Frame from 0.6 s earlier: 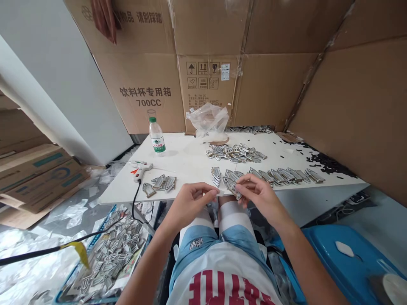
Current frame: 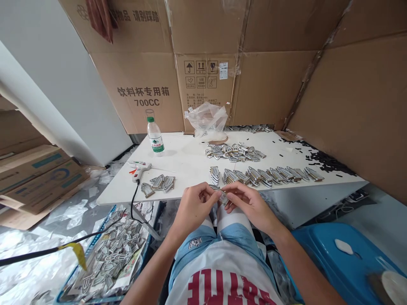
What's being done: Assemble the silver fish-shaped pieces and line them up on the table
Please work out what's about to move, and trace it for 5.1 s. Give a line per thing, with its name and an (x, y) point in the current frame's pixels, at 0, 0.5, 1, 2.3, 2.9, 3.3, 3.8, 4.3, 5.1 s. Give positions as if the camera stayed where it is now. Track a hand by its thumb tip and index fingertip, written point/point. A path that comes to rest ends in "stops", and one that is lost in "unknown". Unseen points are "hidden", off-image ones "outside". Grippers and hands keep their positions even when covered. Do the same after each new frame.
silver fish-shaped piece: (223, 197) (220, 195) (213, 189) (265, 174) (265, 174) hidden hidden hidden hidden
silver fish-shaped piece: hidden hidden hidden hidden hidden hidden (241, 152) (247, 165) (222, 195)
left hand: (222, 191)/(216, 202) (223, 191)/(208, 195) (223, 190)/(219, 196) (221, 187)/(213, 196) (205, 186)/(205, 182) (205, 186)/(211, 178) (210, 181)/(203, 193) (210, 181)/(210, 190) (222, 194)/(215, 206)
right hand: (227, 194)/(223, 192) (229, 193)/(224, 190) (223, 207)/(220, 201) (266, 177)/(270, 178) (276, 166)/(275, 163) (243, 157)/(243, 157) (245, 156)/(245, 156) (251, 170)/(250, 166) (231, 200)/(236, 204)

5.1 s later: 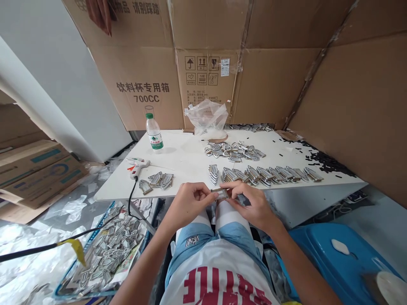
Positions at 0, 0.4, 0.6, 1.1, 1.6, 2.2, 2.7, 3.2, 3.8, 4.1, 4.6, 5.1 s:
silver fish-shaped piece: (220, 193) (220, 194) (220, 194) (211, 194) (249, 172) (315, 172) stops
silver fish-shaped piece: hidden hidden hidden hidden hidden hidden hidden hidden (254, 156) (256, 157) (265, 146) (225, 185)
left hand: (219, 193)/(212, 205) (218, 193)/(209, 204) (218, 192)/(208, 201) (218, 192)/(203, 203) (215, 188)/(209, 197) (211, 179)/(208, 187) (211, 179)/(208, 187) (200, 176)/(203, 181) (197, 178)/(191, 180) (195, 172)/(193, 180) (194, 179)/(195, 185) (216, 188)/(217, 191)
right hand: (229, 198)/(234, 203) (228, 200)/(234, 207) (229, 199)/(235, 207) (223, 204)/(219, 197) (255, 186)/(252, 182) (321, 174)/(324, 175) (316, 174)/(319, 176) (321, 166)/(321, 167) (252, 157)/(255, 157) (252, 160)/(259, 160) (264, 151)/(271, 147) (230, 192)/(231, 180)

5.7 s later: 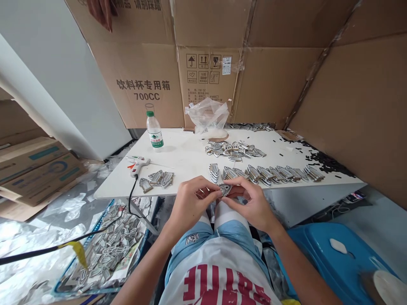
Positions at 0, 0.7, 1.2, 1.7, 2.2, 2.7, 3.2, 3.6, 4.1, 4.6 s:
silver fish-shaped piece: (223, 190) (222, 192) (224, 195) (211, 183) (234, 171) (307, 170) (303, 173) (303, 172) hidden hidden
left hand: (221, 191)/(223, 193) (221, 193)/(218, 196) (227, 197)/(222, 197) (217, 184)/(207, 180) (217, 181)/(209, 178) (216, 185)/(212, 187) (215, 185)/(211, 188) (202, 182)/(200, 185) (198, 196)/(204, 190) (199, 192)/(202, 197)
right hand: (223, 200)/(224, 185) (224, 201)/(222, 186) (225, 205)/(223, 187) (217, 202)/(215, 194) (238, 187)/(235, 181) (304, 172)/(314, 176) (303, 178)/(308, 179) (306, 176)/(308, 177) (245, 159)/(243, 160) (235, 163)/(236, 160)

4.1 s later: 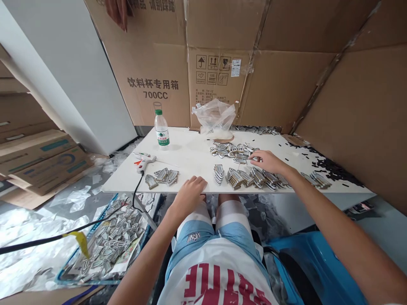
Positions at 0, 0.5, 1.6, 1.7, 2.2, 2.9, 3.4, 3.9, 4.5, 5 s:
silver fish-shaped piece: (241, 159) (240, 160) (242, 178) (235, 181) (229, 188) (229, 189) (220, 186) (238, 173) (245, 175) (246, 175)
left hand: (202, 195)/(208, 189) (204, 191)/(206, 196) (214, 181)/(217, 181) (219, 183)/(219, 179) (227, 185)/(228, 184) (227, 185)/(227, 184) (230, 187)/(225, 186) (220, 179)/(216, 177) (204, 183)/(204, 186) (203, 186)/(202, 185)
right hand: (251, 162)/(248, 162) (239, 165)/(241, 162) (246, 186)/(245, 174) (240, 190)/(238, 178) (231, 194)/(236, 184) (228, 198)/(240, 194) (228, 198)/(231, 194) (244, 185)/(242, 180) (249, 180)/(247, 178) (249, 181)/(248, 176)

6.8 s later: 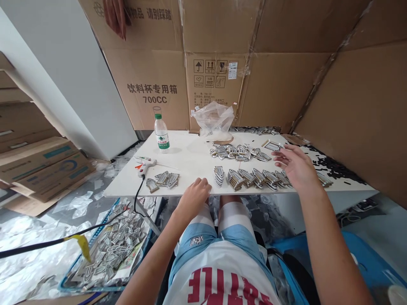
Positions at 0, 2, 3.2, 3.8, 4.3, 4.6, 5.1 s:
silver fish-shaped piece: (272, 146) (235, 203) (222, 195) (234, 185) (314, 172) (311, 176) (312, 177)
left hand: (207, 194)/(210, 194) (232, 198)/(234, 198) (229, 196)/(223, 190) (221, 187)/(216, 182) (216, 185)/(210, 183) stops
right hand: (279, 151)/(278, 148) (233, 190)/(229, 194) (231, 197)/(230, 197) (245, 202)/(237, 196) (315, 176)/(320, 176) (313, 178)/(318, 179) (317, 171)/(318, 173)

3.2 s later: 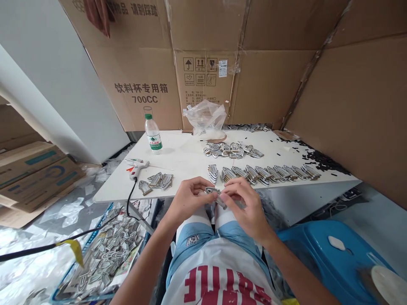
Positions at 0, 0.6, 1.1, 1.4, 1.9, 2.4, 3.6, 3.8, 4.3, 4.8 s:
silver fish-shaped piece: (214, 194) (226, 183) (303, 167) (300, 170) (301, 171) hidden hidden hidden hidden hidden
silver fish-shaped piece: hidden hidden hidden hidden (256, 154) (252, 152) (233, 171) (218, 185) (217, 188) (210, 188)
left hand: (221, 194)/(215, 189) (212, 186)/(208, 181) (208, 184)/(202, 183) (208, 183)/(201, 184) (207, 184)/(202, 184) (204, 186)/(202, 184) (213, 188)/(209, 184) (216, 187)/(213, 186) (217, 188)/(218, 185) (216, 190)/(213, 184)
right hand: (223, 195)/(222, 196) (237, 199)/(229, 194) (304, 170)/(308, 170) (302, 173)/(307, 173) (305, 165)/(306, 167) (255, 154)/(256, 153) (236, 181)/(238, 175) (222, 192)/(223, 185) (218, 195)/(220, 188) (219, 200)/(220, 192)

